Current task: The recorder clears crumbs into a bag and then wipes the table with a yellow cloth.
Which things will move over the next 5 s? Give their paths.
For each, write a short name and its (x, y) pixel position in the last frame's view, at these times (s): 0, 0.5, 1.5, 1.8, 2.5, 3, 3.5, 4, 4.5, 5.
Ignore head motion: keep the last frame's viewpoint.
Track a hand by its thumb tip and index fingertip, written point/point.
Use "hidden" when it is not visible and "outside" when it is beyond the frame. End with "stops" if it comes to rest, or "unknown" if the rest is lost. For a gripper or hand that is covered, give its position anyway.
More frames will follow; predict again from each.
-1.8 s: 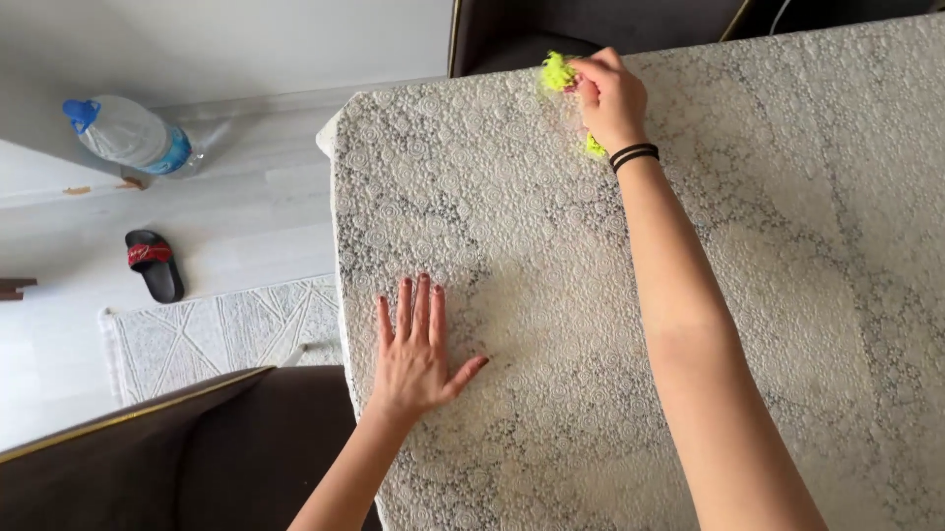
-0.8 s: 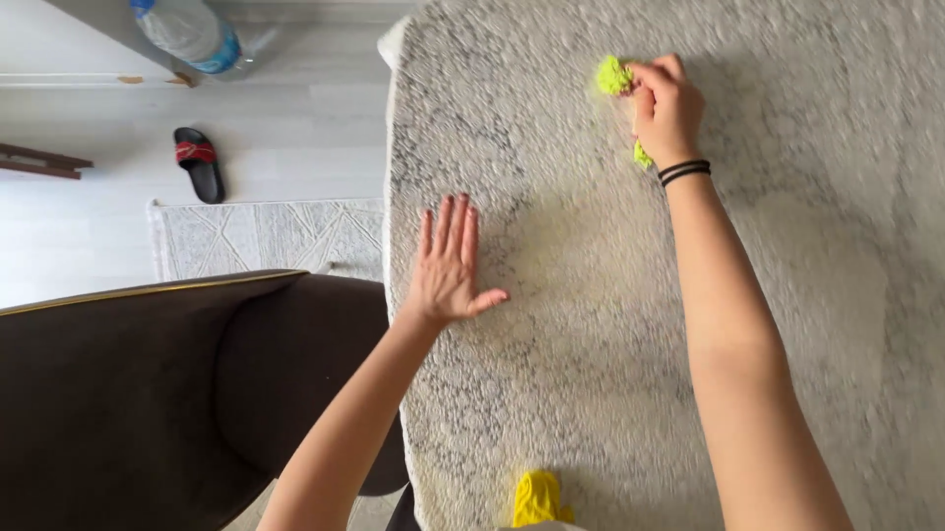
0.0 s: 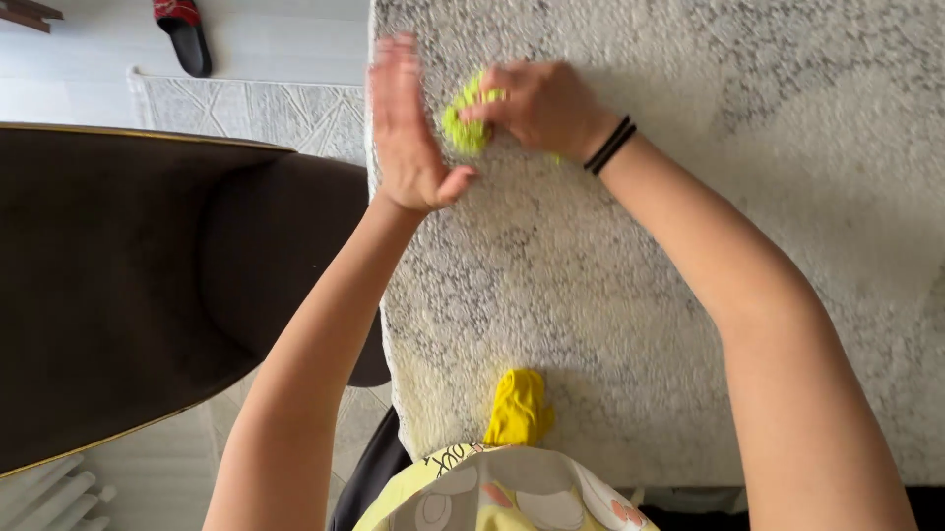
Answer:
lime green and pink knitted dishcloth: (475, 117) (600, 182) (650, 323) (742, 289) (639, 230) (715, 405) (838, 367) (718, 407) (699, 511) outside
cream plastic bag with scraps: hidden (684, 499) (684, 499) (684, 499) (684, 499) (684, 499) (698, 502) (657, 456) (653, 454) (674, 485)
left hand: (472, 179)/(416, 62) (476, 295)/(429, 213) (500, 300)/(469, 215) (590, 346)/(552, 276) (628, 426)/(588, 360) (687, 495)/(648, 425) outside (603, 493)/(606, 470) (597, 485)/(597, 473) outside/(655, 530)
right hand: (480, 121)/(464, 119) (622, 174)/(590, 179) (659, 325)/(636, 329) (761, 286)/(745, 289) (634, 232)/(640, 227) (719, 413)/(704, 414) (852, 374)/(846, 370) (730, 405)/(722, 409) (707, 517)/(695, 517) outside

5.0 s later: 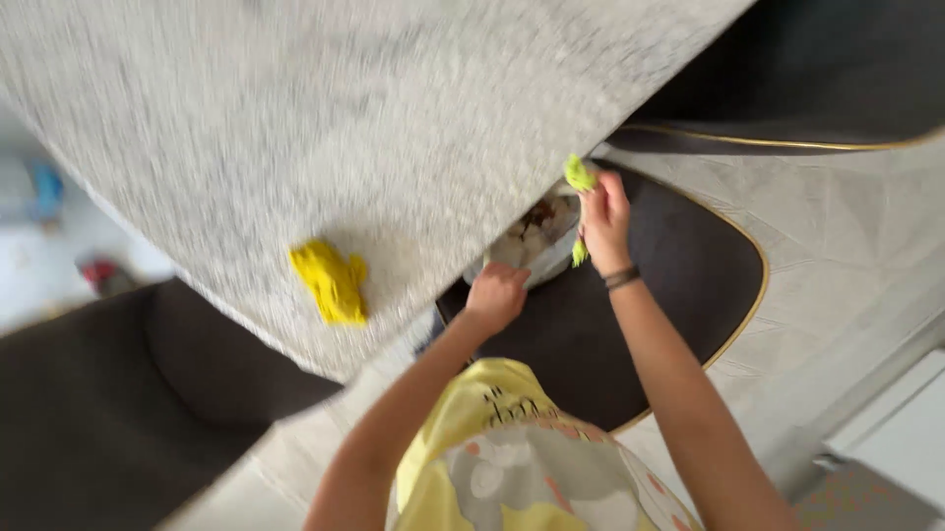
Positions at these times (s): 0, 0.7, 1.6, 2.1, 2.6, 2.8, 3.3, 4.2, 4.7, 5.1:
lime green and pink knitted dishcloth: (580, 192) outside outside outside outside outside outside outside outside outside
left hand: (520, 289)/(523, 277) outside outside outside outside outside outside outside outside outside
right hand: (590, 186)/(585, 182) outside outside outside outside outside outside outside outside outside

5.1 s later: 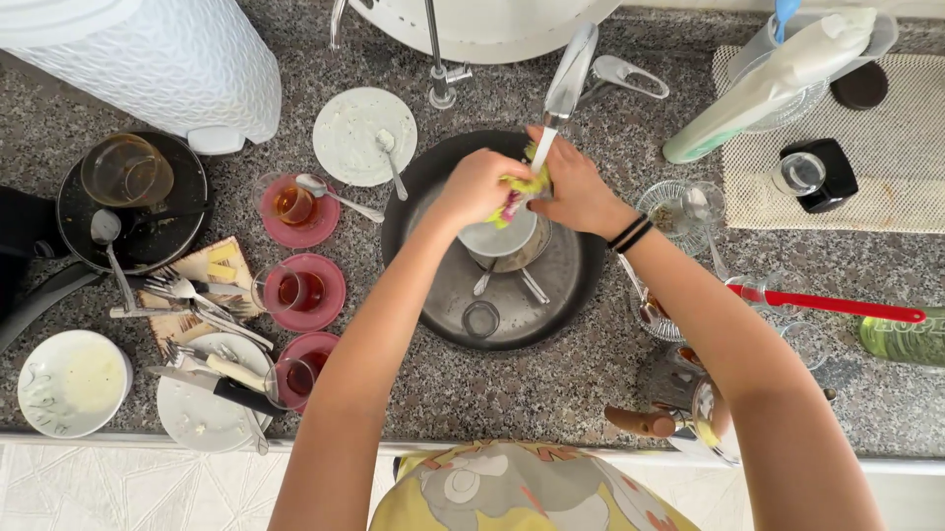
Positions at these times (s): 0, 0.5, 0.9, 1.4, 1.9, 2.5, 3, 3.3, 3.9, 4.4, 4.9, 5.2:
lime green and pink knitted dishcloth: (523, 187) (534, 192) (527, 191) (532, 196) (518, 203) (660, 145) (653, 155) stops
left hand: (515, 181)/(528, 170) (538, 189)/(527, 182) (530, 194)/(527, 160) (537, 181)/(530, 175) (475, 165)/(486, 161) (548, 171)/(548, 181) (523, 207)/(517, 191) (542, 173)/(548, 179) (506, 171)/(522, 184) (571, 264)/(554, 252) (603, 302)/(592, 295) (537, 243)/(539, 238)
right hand: (528, 191)/(535, 132) (542, 167)/(536, 163) (537, 175)/(524, 164) (543, 152)/(515, 161) (508, 176)/(499, 174) (591, 155)/(613, 137) (514, 135)/(492, 177) (518, 151)/(507, 183) (517, 156)/(506, 186) (522, 170)/(524, 196) (522, 177)/(520, 173) (494, 184)/(484, 178)

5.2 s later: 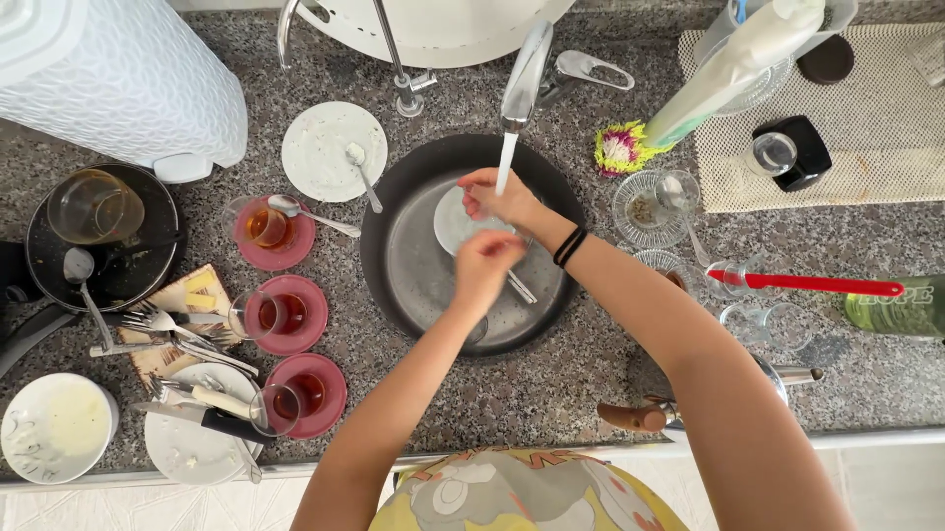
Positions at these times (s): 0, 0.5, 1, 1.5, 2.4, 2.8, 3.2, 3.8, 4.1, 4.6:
left hand: (515, 248)/(517, 243) (478, 181)/(486, 175) (507, 195)/(510, 200) (520, 234)/(503, 168) (486, 258)/(500, 244) (461, 226)/(499, 221) (510, 273)/(519, 268) (532, 282)/(473, 279) (530, 276)/(475, 279) (510, 330)/(468, 283)
right hand: (469, 191)/(459, 185) (482, 178)/(487, 194) (559, 120)/(582, 80) (497, 193)/(508, 195) (441, 289)/(467, 302) (441, 246)/(455, 277) (443, 247)/(450, 258) (462, 184)/(459, 220) (457, 184)/(460, 221) (468, 188)/(467, 226)

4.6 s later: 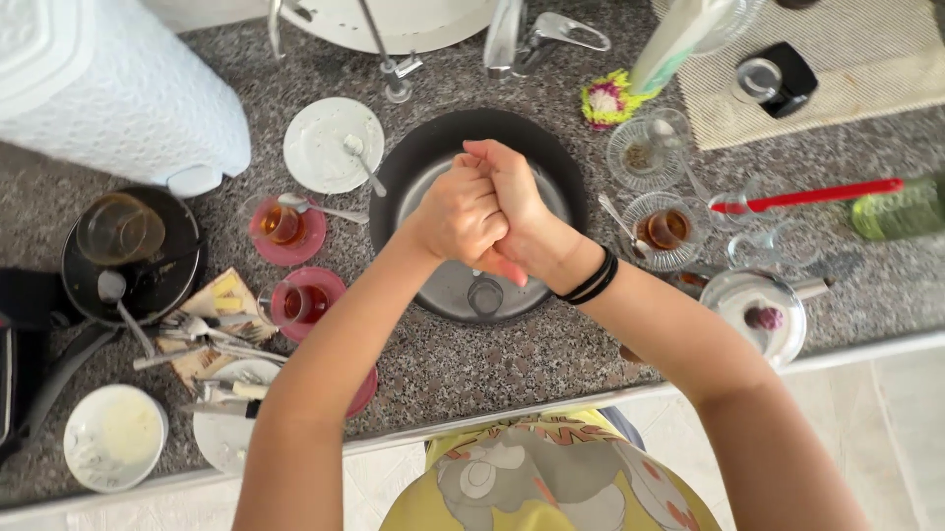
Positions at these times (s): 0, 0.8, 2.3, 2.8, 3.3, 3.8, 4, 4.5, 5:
left hand: (528, 266)/(482, 228) (406, 256)/(418, 236) outside outside outside outside outside outside outside
right hand: (470, 140)/(474, 175) (461, 281)/(469, 263) outside outside outside outside outside unknown

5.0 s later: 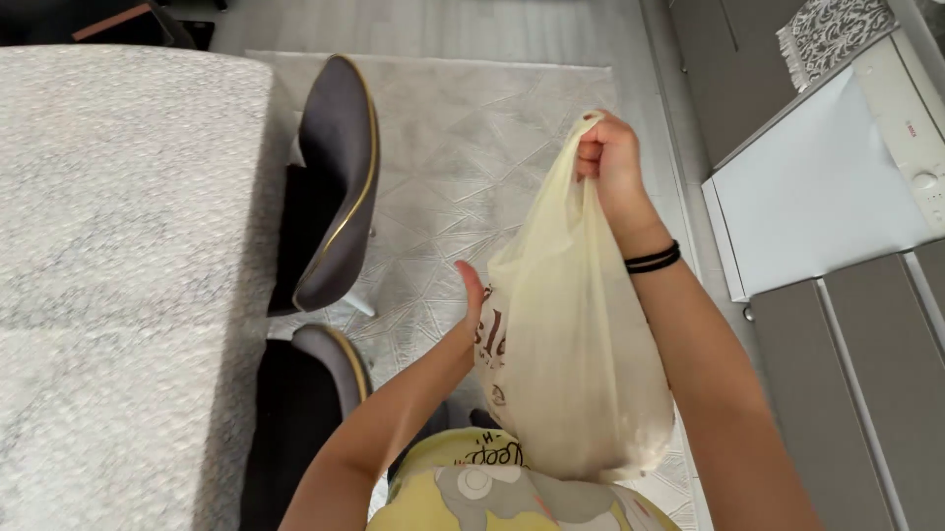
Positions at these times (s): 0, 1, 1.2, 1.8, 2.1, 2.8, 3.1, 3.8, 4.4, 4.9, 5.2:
cream plastic bag with scraps: (576, 347) (509, 62) outside outside outside outside outside outside outside outside outside
left hand: (461, 269)/(536, 270) (522, 73)/(520, 60) outside outside outside outside outside outside outside outside outside
right hand: (579, 134)/(586, 134) outside outside outside outside outside outside outside outside outside outside

